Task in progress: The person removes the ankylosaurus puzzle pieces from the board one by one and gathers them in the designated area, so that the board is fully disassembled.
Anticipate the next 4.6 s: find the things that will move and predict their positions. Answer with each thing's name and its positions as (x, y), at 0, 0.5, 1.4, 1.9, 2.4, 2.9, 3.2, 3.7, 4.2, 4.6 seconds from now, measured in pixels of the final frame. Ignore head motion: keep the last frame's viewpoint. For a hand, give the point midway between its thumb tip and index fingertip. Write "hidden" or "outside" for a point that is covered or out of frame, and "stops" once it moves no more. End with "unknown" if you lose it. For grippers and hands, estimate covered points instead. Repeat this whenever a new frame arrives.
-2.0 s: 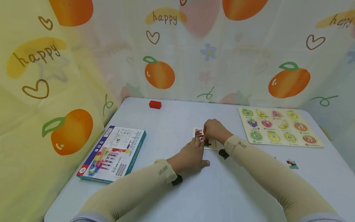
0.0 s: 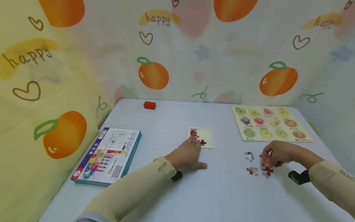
brown cross-shaped puzzle piece: (268, 171) (274, 176) stops
left hand: (200, 153) (199, 152) (197, 150) (196, 152) (196, 153) (194, 148) (194, 145) (191, 145) stops
right hand: (260, 163) (265, 169) (214, 144) (199, 144) (198, 142) (200, 142) (199, 142) (200, 142) (197, 139) (206, 137)

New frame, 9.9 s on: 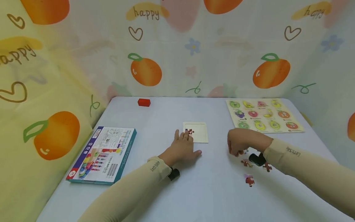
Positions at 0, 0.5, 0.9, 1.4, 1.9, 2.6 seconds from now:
blue and brown edge puzzle piece: (189, 131) (189, 131) (188, 132) (187, 130) (193, 128) (202, 125)
right hand: (229, 153) (190, 128) (188, 131) (185, 132) (185, 133) (195, 123)

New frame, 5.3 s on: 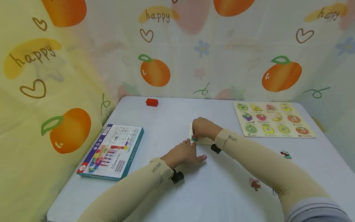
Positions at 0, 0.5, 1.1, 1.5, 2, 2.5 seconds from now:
green corner puzzle piece: (193, 139) (193, 139) (221, 143) (289, 176) (303, 191) (304, 192)
right hand: (191, 138) (190, 139) (217, 139) (279, 169) (294, 186) (292, 184)

